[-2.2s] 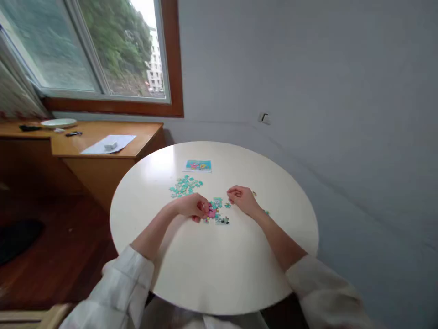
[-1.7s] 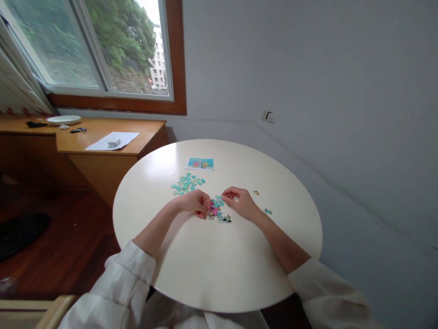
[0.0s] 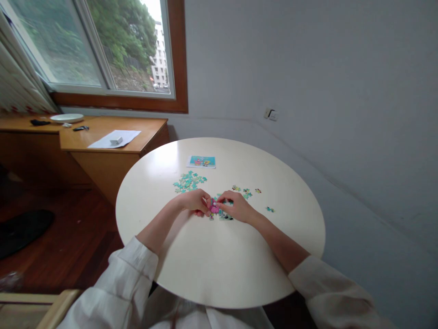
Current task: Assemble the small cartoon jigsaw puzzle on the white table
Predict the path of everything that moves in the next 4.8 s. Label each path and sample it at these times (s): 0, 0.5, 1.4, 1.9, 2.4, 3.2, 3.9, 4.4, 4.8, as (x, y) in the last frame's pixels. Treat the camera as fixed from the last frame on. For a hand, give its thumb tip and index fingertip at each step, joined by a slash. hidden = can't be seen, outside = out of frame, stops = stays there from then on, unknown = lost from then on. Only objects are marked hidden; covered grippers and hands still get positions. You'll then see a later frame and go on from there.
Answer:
right hand: (218, 205)/(217, 205) (218, 205)/(217, 205) (218, 206)/(217, 205) (218, 205)/(217, 205) (219, 200)/(220, 203) (241, 183)/(240, 186) (244, 201)/(241, 196) (246, 203)/(243, 201) (246, 203)/(245, 200)

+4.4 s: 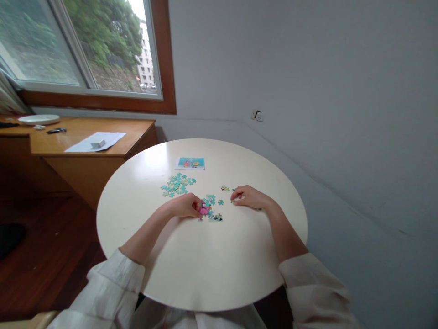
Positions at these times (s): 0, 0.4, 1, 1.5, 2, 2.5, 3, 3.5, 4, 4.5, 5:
yellow-green puzzle piece: (233, 200) (233, 200) (234, 199) (225, 192) (224, 189) (224, 189) (224, 189) (224, 192) (225, 192) (224, 193) (213, 201)
right hand: (234, 204)/(231, 201) (235, 203)/(233, 200) (234, 205)/(235, 201) (224, 197)/(223, 193) (224, 189)/(225, 188) (226, 186)/(224, 184) (225, 187)/(225, 186) (224, 190)/(222, 189) (225, 189)/(223, 189) (223, 190)/(222, 190) (215, 200)/(214, 200)

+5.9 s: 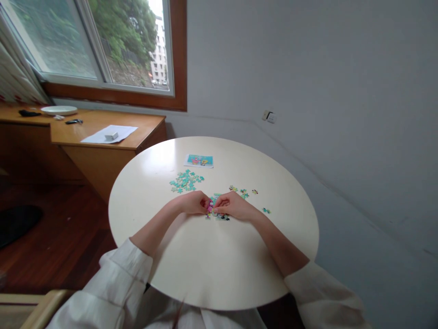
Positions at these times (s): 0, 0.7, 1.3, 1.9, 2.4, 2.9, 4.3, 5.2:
left hand: (205, 212)/(202, 212) (206, 218)/(203, 213) (206, 217)/(202, 213) (206, 217)/(203, 213) (205, 214)/(202, 213) (214, 212)/(206, 206) (212, 215)/(205, 210) (212, 215)/(205, 211)
right hand: (212, 212)/(215, 211) (213, 213)/(215, 214) (213, 214)/(214, 215) (214, 214)/(220, 214) (218, 200)/(226, 203) (229, 187)/(236, 192) (234, 190)/(232, 192) (245, 188)/(238, 187)

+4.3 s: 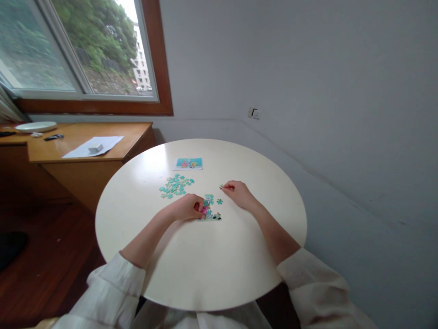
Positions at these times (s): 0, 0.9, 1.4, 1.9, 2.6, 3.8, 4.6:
left hand: (204, 217)/(196, 213) (203, 217)/(196, 213) (199, 209)/(193, 209) (195, 203)/(192, 204) (197, 205)/(200, 205) stops
right hand: (223, 189)/(223, 192) (235, 185)/(229, 186) (232, 186)/(227, 186) (233, 186)/(227, 186) (252, 179)/(245, 178) (243, 188)/(244, 187) (240, 183)/(236, 181)

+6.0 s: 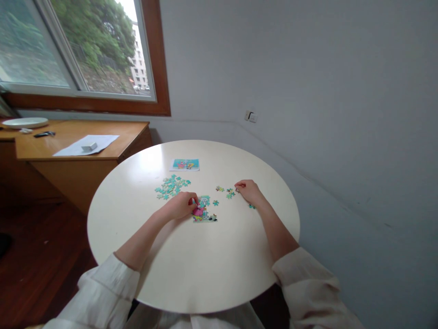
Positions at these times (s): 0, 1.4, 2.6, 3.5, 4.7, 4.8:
left hand: (194, 205)/(197, 206) (202, 212)/(205, 196) (199, 209)/(203, 202) stops
right hand: (238, 187)/(234, 187) (232, 194)/(235, 193) (209, 199)/(212, 198) (207, 204)/(207, 205) stops

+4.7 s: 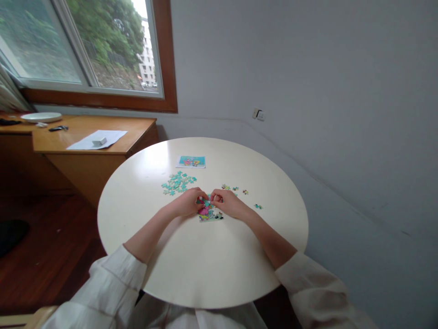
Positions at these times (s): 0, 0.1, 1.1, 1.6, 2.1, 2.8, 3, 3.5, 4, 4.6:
left hand: (202, 205)/(208, 202) (202, 205)/(208, 202) (202, 206)/(213, 206) (206, 207)/(215, 206) (202, 206)/(213, 210) stops
right hand: (211, 203)/(212, 204) (211, 203)/(212, 204) (221, 190)/(222, 192) (223, 188)/(225, 190) (224, 189)/(226, 191) (232, 186)/(232, 188) (236, 187)/(233, 188) (247, 187)/(240, 187) (250, 190)/(242, 192) (247, 193)/(243, 193)

